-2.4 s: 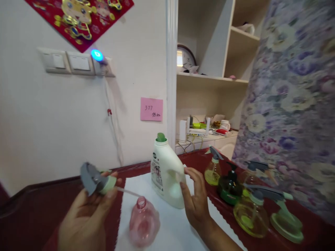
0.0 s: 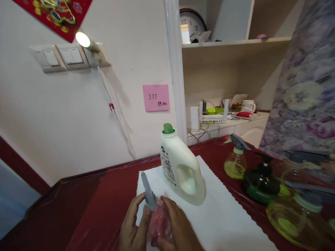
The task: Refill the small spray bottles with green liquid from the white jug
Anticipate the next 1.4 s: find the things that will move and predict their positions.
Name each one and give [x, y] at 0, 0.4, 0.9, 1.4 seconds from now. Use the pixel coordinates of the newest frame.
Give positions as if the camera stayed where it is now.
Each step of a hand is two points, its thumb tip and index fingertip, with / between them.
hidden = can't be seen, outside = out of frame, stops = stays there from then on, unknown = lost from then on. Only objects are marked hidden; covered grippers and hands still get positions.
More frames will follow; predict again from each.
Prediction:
left hand: [148, 207]/[145, 195] [152, 205]/[148, 197] [156, 204]/[149, 198] [155, 206]/[150, 198]

